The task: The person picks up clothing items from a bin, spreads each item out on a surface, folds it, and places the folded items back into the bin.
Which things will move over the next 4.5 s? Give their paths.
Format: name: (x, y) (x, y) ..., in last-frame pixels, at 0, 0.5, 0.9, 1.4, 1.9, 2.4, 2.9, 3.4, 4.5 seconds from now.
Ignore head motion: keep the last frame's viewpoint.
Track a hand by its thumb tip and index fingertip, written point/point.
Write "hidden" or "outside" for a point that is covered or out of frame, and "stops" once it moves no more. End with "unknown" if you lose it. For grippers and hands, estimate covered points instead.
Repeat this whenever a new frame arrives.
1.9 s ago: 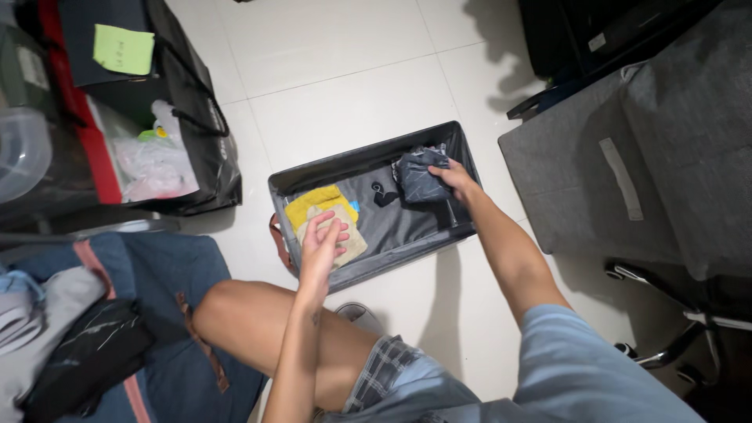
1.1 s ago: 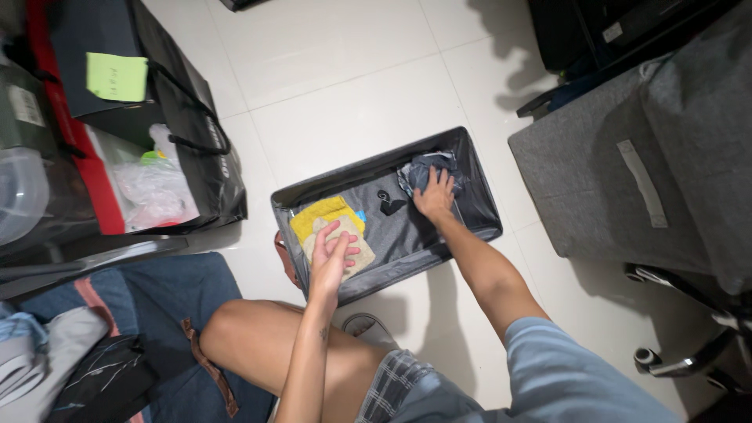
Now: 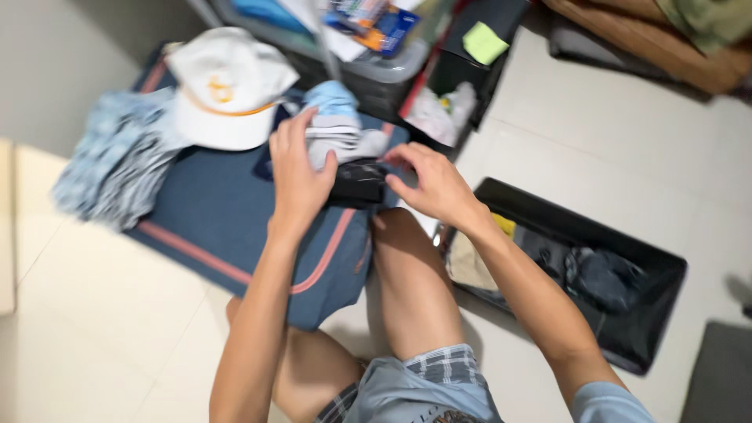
light blue patterned boxer briefs: (333, 115) (347, 104) (309, 51) (256, 167) (244, 190) (308, 236) (304, 243) (256, 222) (166, 270)
left hand: (332, 151)/(316, 111) (330, 117)/(333, 102) (274, 34)/(257, 18) (132, 75)/(119, 66) (222, 223)/(201, 207) (309, 327)/(320, 300) (308, 304)/(302, 288) (263, 275)/(233, 252) outside
right hand: (392, 181)/(392, 159) (357, 142)/(351, 107) (322, 46)/(319, 24) (218, 73)/(212, 49) (267, 208)/(228, 175) (353, 304)/(334, 293) (330, 313)/(315, 292) (257, 263)/(255, 242) (361, 192)/(352, 201)

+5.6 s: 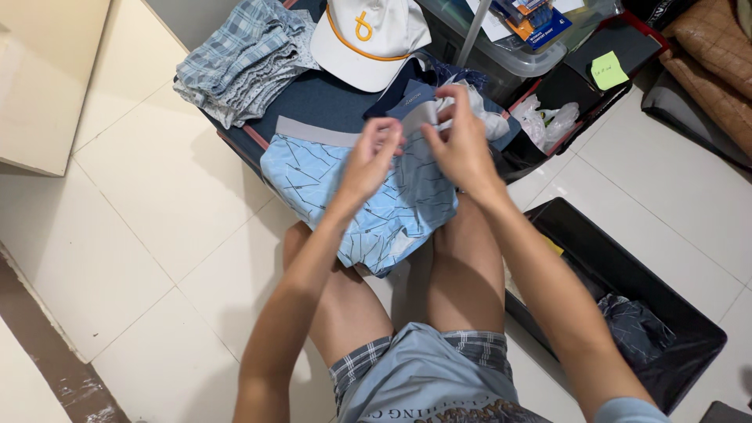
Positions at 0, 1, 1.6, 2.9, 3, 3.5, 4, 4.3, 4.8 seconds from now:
light blue patterned boxer briefs: (358, 190) (338, 181) (338, 183) (333, 195) (331, 195) (350, 200) (359, 197) stops
left hand: (393, 131)/(389, 122) (356, 130)/(358, 133) (378, 146)/(361, 122) (275, 181)/(265, 178) (273, 181)/(273, 182) (329, 174)/(322, 156) (379, 222)/(399, 202) (384, 242)/(404, 222) (399, 262)/(404, 239)
right hand: (424, 128)/(439, 94) (352, 236)/(352, 221) (343, 253)/(341, 231) (335, 201)/(343, 146) (334, 200)/(343, 145) (347, 152)/(349, 133) (362, 154)/(373, 142) (377, 130)/(378, 123) (373, 153)/(365, 132)

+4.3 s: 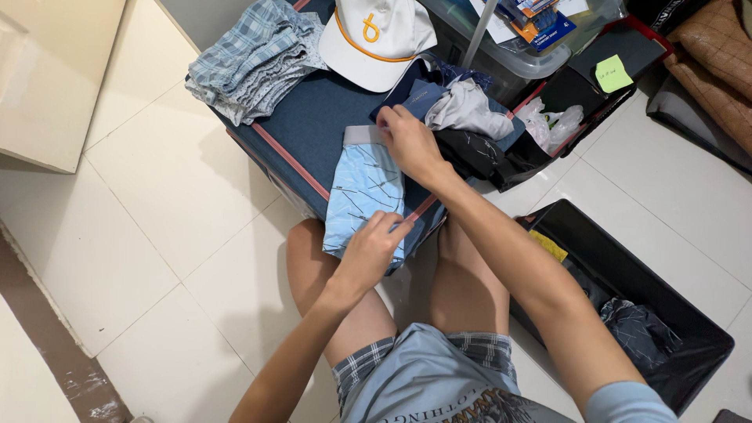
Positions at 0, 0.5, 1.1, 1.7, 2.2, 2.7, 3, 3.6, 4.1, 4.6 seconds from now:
light blue patterned boxer briefs: (367, 194) (366, 198) (369, 203) (373, 183) (377, 161) (375, 156) (375, 158) (379, 178) (532, 234) (641, 301)
left hand: (390, 242)/(409, 222) (404, 261)/(410, 239) (342, 232)/(346, 234) (337, 174)/(346, 171) (332, 146)/(349, 143) (344, 149)/(342, 132) (359, 161)/(331, 141) (355, 179)/(366, 171) (498, 246)/(504, 220) (590, 310)/(599, 287)
right hand: (384, 132)/(384, 125) (379, 154)/(371, 134) (353, 213)/(349, 160) (379, 202)/(348, 161) (395, 141)/(382, 140) (387, 148)/(397, 127) (398, 161)/(403, 137) (405, 189)/(418, 193) (544, 240)/(516, 230) (651, 338)/(621, 295)

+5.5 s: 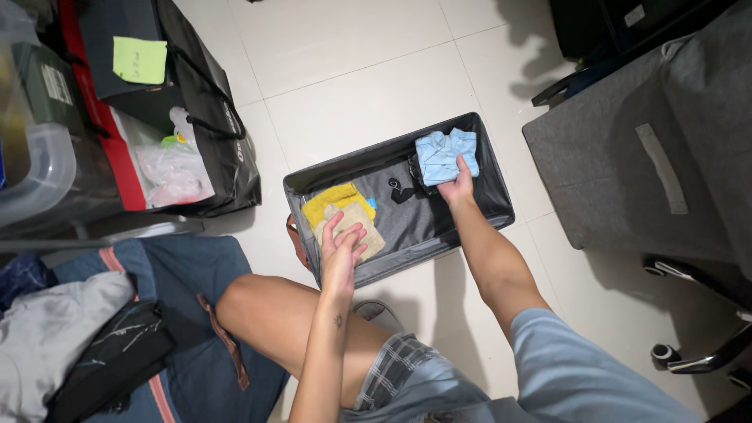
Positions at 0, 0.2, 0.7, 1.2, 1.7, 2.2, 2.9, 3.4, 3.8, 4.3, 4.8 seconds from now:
light blue patterned boxer briefs: (447, 156) (447, 163) (444, 168) (445, 156) (441, 159) (440, 171) stops
black patterned boxer briefs: (112, 358) (112, 358) (112, 358) (112, 358) (112, 358) (112, 358) (112, 358) (75, 374) outside outside outside
left hand: (354, 233)/(341, 214) (352, 234)/(339, 214) (347, 231)/(334, 213) (348, 232)/(334, 212) (345, 236)/(329, 214) (295, 269)/(273, 242) outside (76, 404)/outside outside outside outside
right hand: (458, 149)/(444, 140) (465, 154)/(451, 146) (459, 172)/(471, 180) (418, 176)/(443, 147) (411, 178)/(439, 146) (368, 207)/(375, 180) (76, 392)/(16, 369) (114, 366)/(44, 357) outside outside outside

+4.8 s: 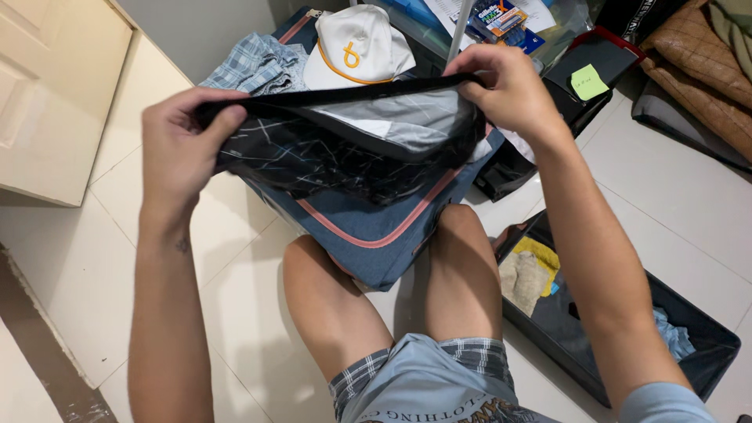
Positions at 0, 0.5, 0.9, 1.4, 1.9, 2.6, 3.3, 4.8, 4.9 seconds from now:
black patterned boxer briefs: (341, 147) (331, 150) (338, 160) (343, 143) (353, 161) (340, 163) (362, 198) (347, 205) (349, 205)
left hand: (244, 112)/(246, 99) (205, 114)/(203, 100) (198, 145)/(227, 122) (218, 187)/(268, 163) (188, 175)/(193, 173) (183, 190)/(167, 190) (255, 162)/(244, 149) (356, 141)/(365, 150) (358, 144)/(364, 153)
right hand: (463, 91)/(448, 77) (487, 98)/(461, 99) (502, 99)/(475, 105) (494, 93)/(461, 59) (517, 104)/(508, 111) (494, 105)/(490, 100) (436, 117)/(442, 102) (370, 254)/(360, 231) (365, 253)/(356, 233)

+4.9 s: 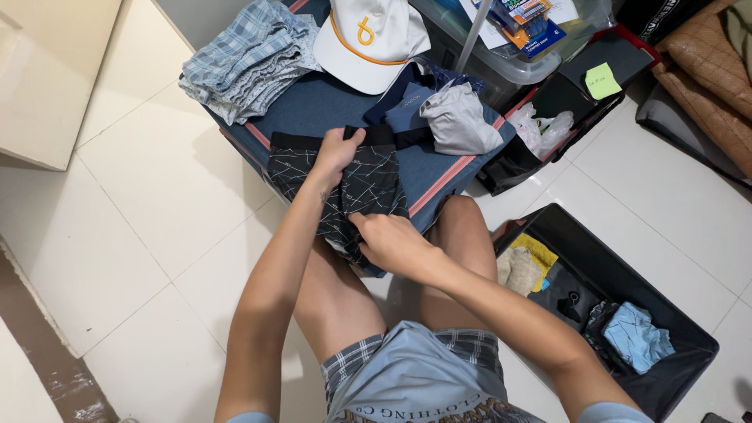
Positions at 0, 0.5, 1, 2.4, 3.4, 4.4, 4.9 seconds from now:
black patterned boxer briefs: (349, 192) (343, 193) (333, 195) (366, 198) (371, 194) (367, 155) (396, 188)
left hand: (363, 129)/(368, 138) (343, 131)/(328, 108) (284, 192)/(291, 195) (413, 252)/(424, 224) (352, 244)/(361, 231) (355, 160)/(324, 138) (382, 200)/(377, 175)
right hand: (364, 243)/(356, 221) (346, 207)/(347, 183) (329, 196)/(336, 152) (378, 148)/(364, 128) (371, 211)/(362, 181) (383, 167)/(404, 145) (412, 204)/(433, 179)

